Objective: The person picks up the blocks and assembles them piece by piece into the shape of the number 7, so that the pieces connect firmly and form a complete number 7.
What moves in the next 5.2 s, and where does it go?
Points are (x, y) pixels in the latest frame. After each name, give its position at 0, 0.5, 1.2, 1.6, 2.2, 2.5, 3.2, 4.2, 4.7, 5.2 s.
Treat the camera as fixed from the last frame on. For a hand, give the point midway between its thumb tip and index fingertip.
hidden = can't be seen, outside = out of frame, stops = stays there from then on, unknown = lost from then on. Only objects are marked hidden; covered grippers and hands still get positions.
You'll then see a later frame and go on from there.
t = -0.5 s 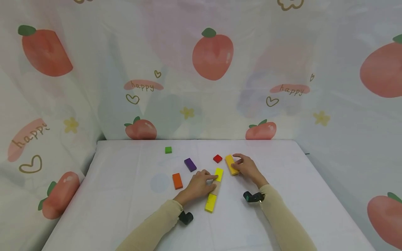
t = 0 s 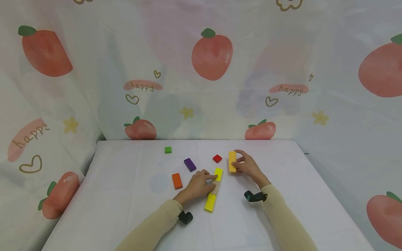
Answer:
long golden-yellow block: (232, 162) (231, 160) (227, 160) (226, 159) (225, 159) (225, 160) (223, 160) stops
right hand: (240, 156) (240, 155) (236, 155) (235, 155) (235, 155) (235, 156) (233, 156) (232, 158) stops

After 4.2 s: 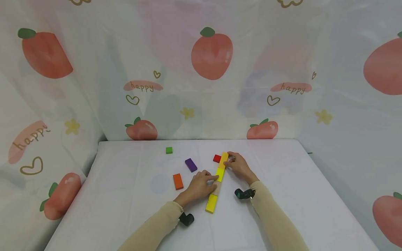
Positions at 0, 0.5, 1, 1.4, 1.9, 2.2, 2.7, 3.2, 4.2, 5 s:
bright yellow block: (212, 204) (212, 204) (212, 204) (212, 207) (212, 209) stops

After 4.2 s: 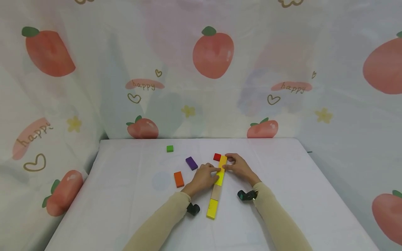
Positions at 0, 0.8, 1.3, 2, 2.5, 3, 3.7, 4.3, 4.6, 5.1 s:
small red square block: (217, 157) (217, 157) (217, 157) (217, 157) (217, 157) (217, 156) (218, 152) (223, 151) stops
right hand: (231, 161) (231, 155) (228, 155) (225, 156) (225, 156) (225, 156) (226, 152) (230, 150) stops

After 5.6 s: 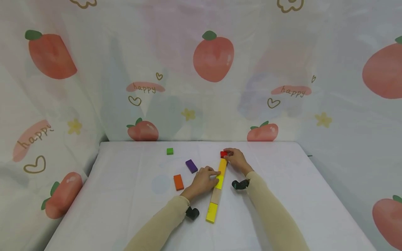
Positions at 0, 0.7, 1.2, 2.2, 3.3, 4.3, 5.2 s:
left hand: (227, 176) (226, 175) (227, 176) (227, 175) (224, 175) (197, 162) (196, 163)

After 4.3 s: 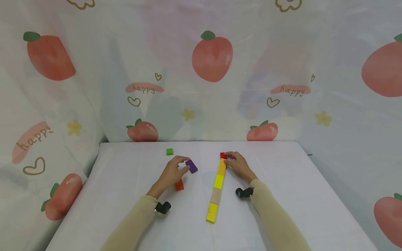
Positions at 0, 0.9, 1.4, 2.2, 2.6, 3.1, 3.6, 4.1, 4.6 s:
purple block: (192, 166) (192, 166) (191, 167) (192, 169) (192, 166) (195, 163) (201, 159) (204, 158) (208, 157)
left hand: (197, 163) (196, 163) (197, 164) (195, 168) (196, 166) (199, 163) (204, 159) (207, 159) (212, 157)

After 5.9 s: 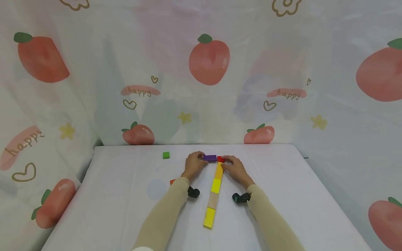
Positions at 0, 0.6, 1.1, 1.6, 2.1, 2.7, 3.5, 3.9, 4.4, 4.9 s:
left hand: (214, 159) (214, 159) (214, 158) (214, 159) (214, 158) (211, 156) (200, 160) (188, 168) (181, 174) (179, 181)

